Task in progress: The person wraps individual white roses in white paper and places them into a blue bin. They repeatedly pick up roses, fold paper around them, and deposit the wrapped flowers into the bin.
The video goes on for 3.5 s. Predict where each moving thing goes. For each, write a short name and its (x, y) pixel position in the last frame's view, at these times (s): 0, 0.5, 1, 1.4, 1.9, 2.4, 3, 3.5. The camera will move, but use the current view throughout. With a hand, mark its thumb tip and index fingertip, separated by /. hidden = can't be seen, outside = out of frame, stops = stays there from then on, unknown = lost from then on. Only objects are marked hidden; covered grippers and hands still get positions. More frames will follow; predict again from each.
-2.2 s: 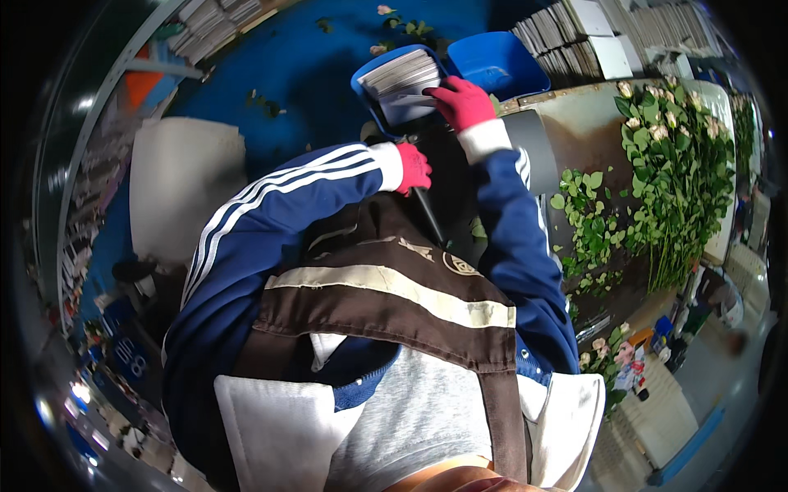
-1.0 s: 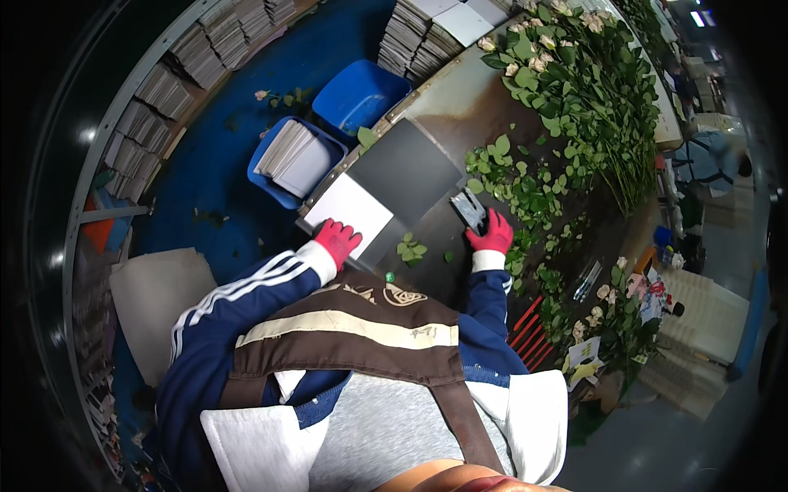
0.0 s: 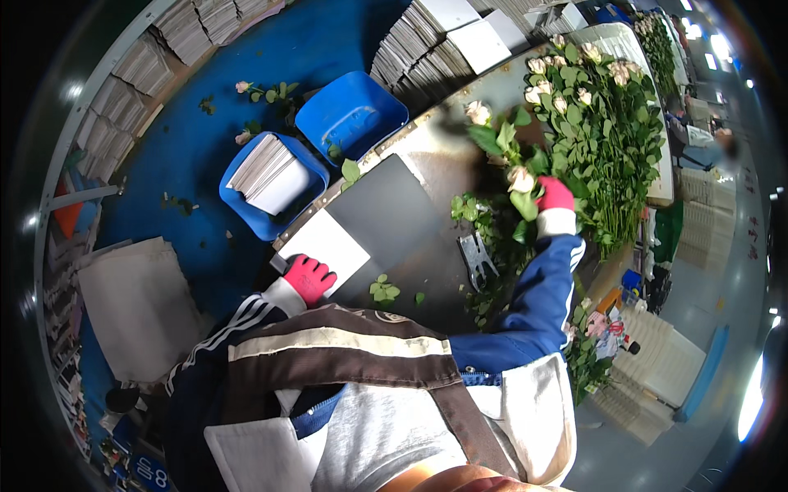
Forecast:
pair of white roses: (517, 172) (538, 262) (458, 209) (357, 274) (334, 266) (333, 263) (336, 295) (335, 295)
pair of white roses: hidden (508, 189) (508, 189) (508, 189) (508, 189) (508, 189) (519, 172) (490, 235)
left hand: (323, 291)/(331, 275) (313, 296)/(334, 269) (316, 291)/(334, 269) (328, 288)/(335, 271) (340, 286)/(350, 264) (335, 282)/(347, 267) (317, 304)/(332, 282) (319, 291)/(330, 278)
right hand: (530, 198)/(534, 179) (537, 268)/(546, 247) (455, 217)/(465, 208) (370, 290)/(373, 275) (354, 284)/(357, 268) (350, 266)/(348, 249) (520, 176)/(534, 161) (477, 241)/(485, 223)

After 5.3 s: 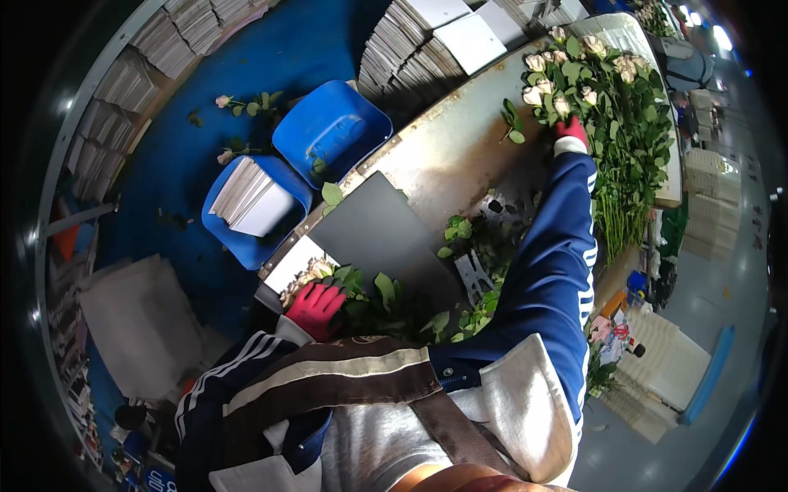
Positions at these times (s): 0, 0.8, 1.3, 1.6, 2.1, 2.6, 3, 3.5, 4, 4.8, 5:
white paper card: hidden hidden hidden (282, 195) (282, 195) (274, 198) (354, 260) (333, 265) (344, 274) (352, 254) (352, 254)
white rose: hidden (494, 141) (376, 263) (367, 242) (359, 242) hidden hidden hidden hidden hidden hidden
white rose: hidden hidden (507, 193) (507, 193) (507, 193) (507, 193) (507, 193) (507, 193) (511, 196) (336, 271) (335, 281)
left hand: (339, 322)/(343, 294) (342, 318)/(345, 288) (349, 298)/(353, 270) (355, 292)/(358, 260) (358, 298)/(365, 256) (360, 295)/(366, 253) (350, 295)/(356, 266) (328, 296)/(345, 284) (321, 307)/(342, 289) (325, 300)/(342, 287) (325, 298)/(339, 282)
right hand: (559, 121)/(573, 116) (487, 140)/(492, 125) (385, 261)/(384, 241) (367, 240)/(368, 223) (309, 205)/(304, 185) (279, 173)/(274, 160) (347, 236)/(355, 215) (342, 246)/(349, 224) (502, 189)/(512, 178) (343, 286)/(338, 267) (376, 248)/(374, 231)

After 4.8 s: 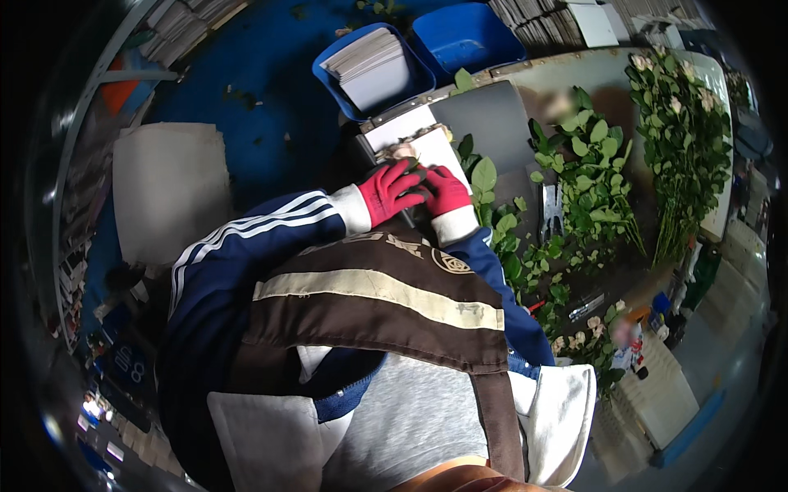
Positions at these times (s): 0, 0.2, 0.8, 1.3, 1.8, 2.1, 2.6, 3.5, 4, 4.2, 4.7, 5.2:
white rose: (419, 172) (415, 182) (410, 189) (422, 184) (407, 176) hidden hidden hidden hidden hidden hidden hidden
white rose: hidden hidden (618, 173) (582, 150) (432, 168) (426, 171) (427, 170) (434, 165) hidden hidden hidden hidden
white rose: hidden hidden (613, 143) (540, 129) (540, 129) (540, 129) (534, 135) (537, 172) (596, 431) (578, 486) hidden hidden
left hand: (398, 200)/(421, 190) (398, 197)/(419, 184) (395, 196)/(409, 186) (405, 187)/(418, 179) (408, 192)/(421, 177) (403, 187)/(424, 169) (404, 187)/(422, 169) (407, 175)/(424, 163) (390, 166)/(405, 151) (389, 165)/(404, 150) (396, 182)/(416, 170) (396, 192)/(402, 187)
right hand: (419, 192)/(420, 170) (471, 159)/(473, 142) (615, 154)/(627, 148) (581, 166)/(598, 156) (439, 194)/(443, 170) (495, 159)/(498, 143) (533, 150)/(536, 129) (524, 189)/(540, 174) (605, 433)/(605, 437) (594, 491)/outside (625, 265)/(635, 264) (630, 85)/(655, 91)

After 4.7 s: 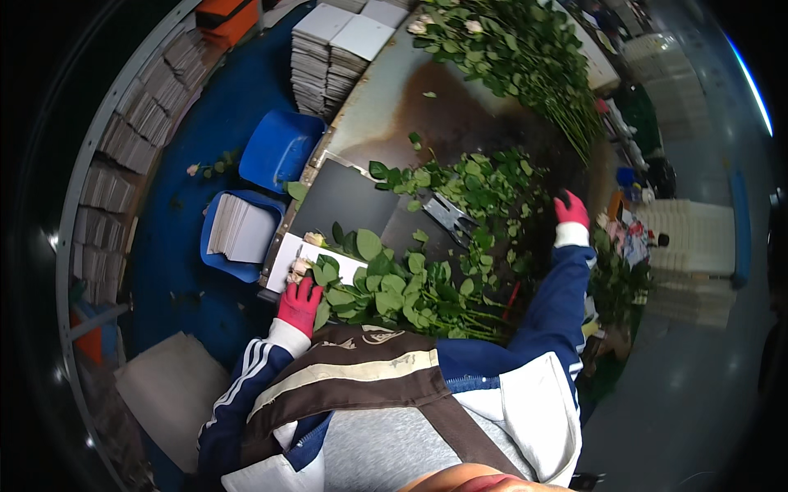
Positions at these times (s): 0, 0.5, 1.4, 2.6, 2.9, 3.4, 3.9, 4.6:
pair of white roses: hidden (449, 43) (469, 80) (460, 161) (352, 234) (340, 245) (340, 248) (340, 263)
left hand: (313, 307)/(319, 288) (322, 311)/(322, 305) (320, 310)/(323, 294) (343, 314)/(331, 271) (355, 302)/(336, 263) (353, 289)/(331, 256) (363, 295)/(349, 255) (363, 307)/(353, 267)
right hand: (558, 200)/(567, 190) (440, 53)/(462, 35) (472, 86)/(476, 73) (461, 171)/(456, 162) (358, 251)/(365, 247) (357, 252)/(346, 236) (364, 256)/(356, 240) (242, 226)/(227, 225)

